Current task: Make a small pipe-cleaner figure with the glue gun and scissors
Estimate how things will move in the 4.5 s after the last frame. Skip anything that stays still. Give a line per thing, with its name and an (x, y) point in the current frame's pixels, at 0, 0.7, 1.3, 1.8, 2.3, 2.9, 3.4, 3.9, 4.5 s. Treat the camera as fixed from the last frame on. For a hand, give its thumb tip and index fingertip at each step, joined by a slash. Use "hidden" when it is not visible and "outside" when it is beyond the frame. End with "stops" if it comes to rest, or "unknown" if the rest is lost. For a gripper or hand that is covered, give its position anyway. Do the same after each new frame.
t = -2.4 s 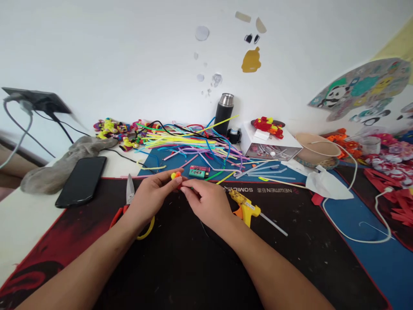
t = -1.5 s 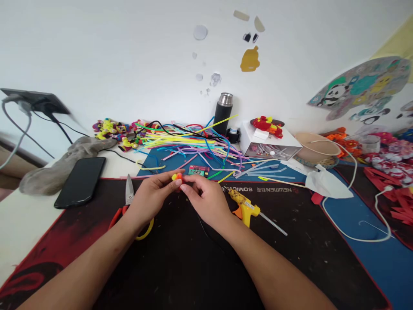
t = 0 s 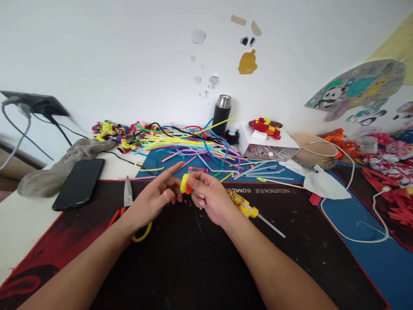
left hand: (180, 190)/(188, 166) (169, 168)/(162, 185) (181, 177)/(174, 180) (195, 191)/(190, 185) (184, 179)/(183, 180) (185, 180)/(179, 183) (185, 180)/(178, 185) (180, 177)/(184, 180) (187, 181)/(184, 178)
right hand: (185, 177)/(189, 181) (193, 169)/(196, 179) (193, 169)/(195, 178) (186, 176)/(190, 179) (178, 182)/(183, 176) (184, 178)/(187, 182) (184, 178)/(187, 182) (187, 175)/(190, 180) (189, 173)/(189, 179)

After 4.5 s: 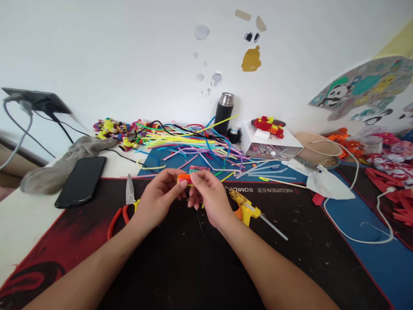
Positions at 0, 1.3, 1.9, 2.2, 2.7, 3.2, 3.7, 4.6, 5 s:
left hand: (190, 179)/(186, 177) (188, 180)/(182, 183) (189, 179)/(184, 182) (180, 171)/(183, 175) (187, 178)/(181, 185) (194, 186)/(186, 176) (189, 184)/(181, 183) (178, 173)/(171, 175) (180, 171)/(173, 174)

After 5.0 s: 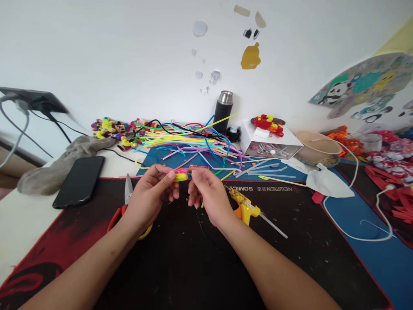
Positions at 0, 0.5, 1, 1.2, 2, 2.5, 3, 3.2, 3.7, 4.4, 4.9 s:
small yellow and orange pipe-cleaner piece: (180, 175) (183, 182) (184, 183) (185, 183) (183, 184) (182, 185) (181, 186) (182, 186) (183, 182) (180, 177) (180, 181)
left hand: (178, 171)/(173, 173) (185, 177)/(179, 180) (185, 178)/(178, 182) (186, 178)/(179, 181) (185, 175)/(181, 180) (186, 177)/(180, 183) (186, 177)/(179, 184) (188, 178)/(181, 182) (192, 186)/(181, 183) (188, 181)/(177, 175) (190, 185)/(190, 176)
right hand: (193, 169)/(188, 173) (185, 175)/(188, 178) (187, 175)/(189, 180) (186, 175)/(190, 180) (184, 177)/(187, 179) (182, 178)/(185, 181) (181, 178)/(186, 183) (183, 177)/(186, 181) (181, 178)/(185, 178) (182, 179)/(183, 175) (182, 181)/(182, 178)

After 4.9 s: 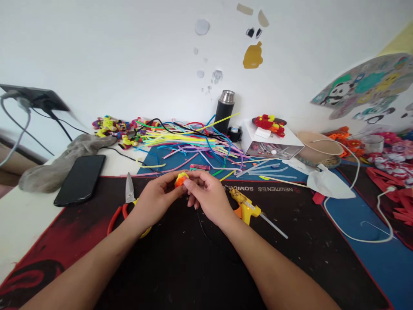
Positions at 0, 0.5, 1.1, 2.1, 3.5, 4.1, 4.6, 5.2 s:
small yellow and orange pipe-cleaner piece: (181, 180) (180, 180) (150, 156) (118, 142) (172, 169) (145, 154) (147, 155) (157, 160)
scissors with red and yellow handles: (128, 207) (128, 207) (128, 207) (131, 208) (182, 196) (183, 187) (177, 193) (179, 195)
left hand: (191, 184)/(191, 175) (188, 184)/(190, 169) (155, 157)/(157, 152) (124, 142)/(126, 135) (173, 171)/(174, 164) (154, 157)/(143, 149) (155, 158)/(147, 151) (162, 163)/(157, 156)
right hand: (183, 181)/(182, 177) (183, 179)/(186, 174) (174, 183)/(176, 183) (132, 224)/(141, 203) (165, 201)/(172, 182) (179, 185)/(173, 177) (172, 196)/(165, 185) (168, 196)/(165, 191)

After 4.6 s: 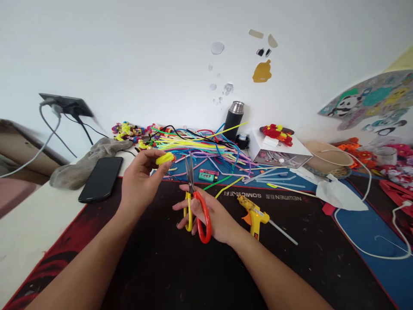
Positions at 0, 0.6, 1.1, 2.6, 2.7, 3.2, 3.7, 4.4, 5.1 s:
small yellow and orange pipe-cleaner piece: (165, 158) (173, 164) (177, 168) (178, 172) (178, 171) (179, 171) (177, 166) (181, 170) (183, 174)
left hand: (173, 162)/(165, 155) (178, 167)/(173, 160) (183, 171)/(177, 166) (182, 174)/(179, 169) (182, 174)/(180, 169) (186, 173)/(180, 169) (181, 165)/(176, 165) (184, 164)/(177, 170) (187, 165)/(178, 174)
right hand: (189, 197)/(179, 187) (184, 197)/(178, 193) (184, 196)/(179, 194) (182, 201)/(179, 205) (182, 201)/(179, 205) (182, 200)/(181, 204) (195, 189)/(181, 191) (185, 196)/(180, 199) (181, 197)/(182, 204)

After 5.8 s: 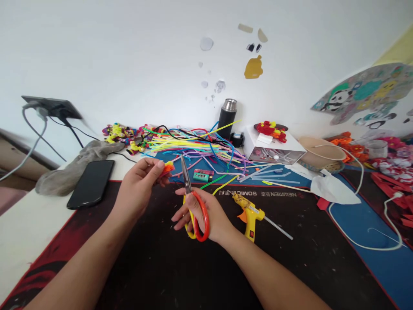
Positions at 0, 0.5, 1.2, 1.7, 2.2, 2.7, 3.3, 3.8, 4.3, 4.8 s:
small yellow and orange pipe-cleaner piece: (167, 169) (183, 180) (188, 185) (190, 185) (186, 189) (186, 185) (166, 170) (170, 174) (173, 175) (175, 177)
scissors with red and yellow handles: (191, 195) (204, 187) (202, 189) (203, 188) (201, 189) (202, 188) (190, 197) stops
left hand: (167, 161)/(162, 167) (188, 183)/(187, 176) (195, 192)/(194, 186) (195, 187)/(194, 185) (189, 179)/(186, 188) (193, 187)/(190, 186) (166, 162)/(165, 169) (170, 164)/(166, 171) (174, 166)/(168, 172) (176, 167)/(170, 175)
right hand: (184, 189)/(174, 194) (194, 180)/(191, 185) (195, 180)/(193, 200) (197, 178)/(196, 200) (190, 184)/(189, 194) (191, 183)/(189, 188) (186, 196)/(172, 188) (178, 197)/(175, 197) (175, 201)/(174, 201) (176, 200)/(177, 204)

